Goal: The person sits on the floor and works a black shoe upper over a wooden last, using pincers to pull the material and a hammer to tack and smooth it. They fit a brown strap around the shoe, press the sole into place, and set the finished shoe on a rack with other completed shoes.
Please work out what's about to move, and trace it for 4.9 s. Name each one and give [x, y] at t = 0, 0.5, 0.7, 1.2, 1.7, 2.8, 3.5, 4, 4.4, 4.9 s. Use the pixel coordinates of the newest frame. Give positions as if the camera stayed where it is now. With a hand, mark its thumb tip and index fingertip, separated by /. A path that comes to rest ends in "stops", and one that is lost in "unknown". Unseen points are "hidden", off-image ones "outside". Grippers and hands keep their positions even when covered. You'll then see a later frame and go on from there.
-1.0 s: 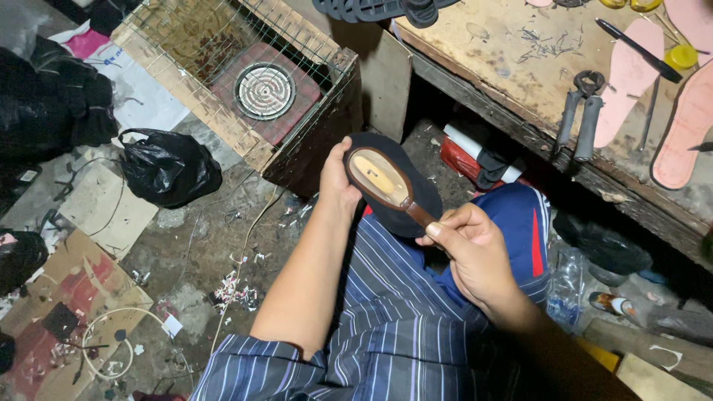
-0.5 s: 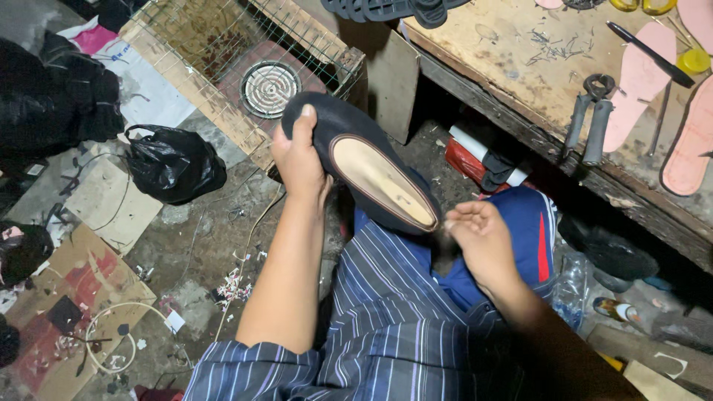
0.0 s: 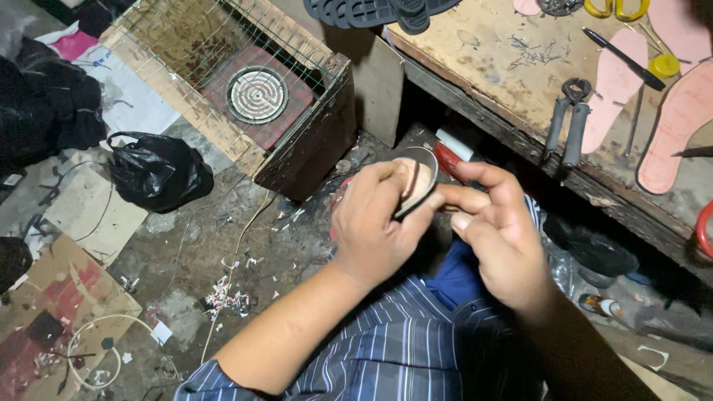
black shoe upper on wooden last: [410, 187] [447, 213] [440, 198] [382, 189] [406, 175] [426, 226] [425, 219] [480, 196] [453, 217] [443, 213]
gray-handled pincers: [568, 119] [568, 119] [568, 119] [567, 107] [677, 81] [528, 308] [520, 288] [537, 213] [491, 199] [468, 188]
left hand: [436, 195]/[411, 171] [446, 233]/[431, 153] [435, 214]/[433, 142] [388, 172]/[386, 144] [416, 187]/[414, 157] [469, 278]/[502, 246] [465, 271]/[493, 235] [494, 206]/[501, 162] [467, 197]/[478, 161] [455, 161]/[465, 151]
right hand: [460, 220]/[462, 167] [470, 220]/[493, 175] [466, 207]/[494, 150] [545, 142]/[583, 120] [695, 138]/[685, 129] [519, 341]/[518, 296] [515, 323]/[526, 300] [537, 250]/[550, 226] [481, 221]/[506, 202] [456, 205]/[479, 197]

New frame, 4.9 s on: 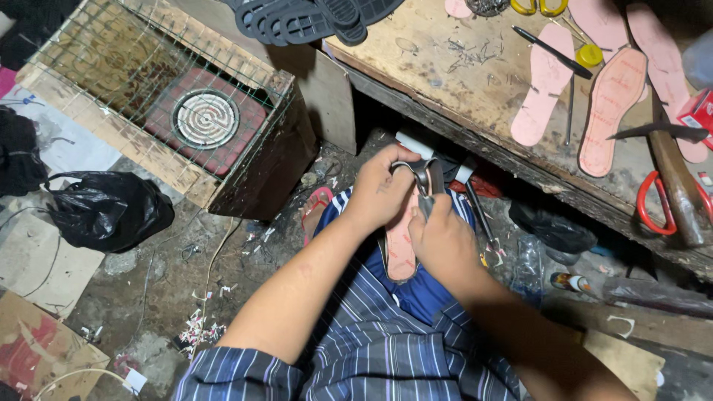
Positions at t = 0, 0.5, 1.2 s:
gray-handled pincers: [424, 194] [419, 220] [462, 307]
left hand: [407, 170]/[416, 159] [408, 183]/[406, 176] [422, 184]/[418, 167]
right hand: [414, 213]/[436, 202] [414, 249]/[435, 239] [521, 286]/[515, 274]

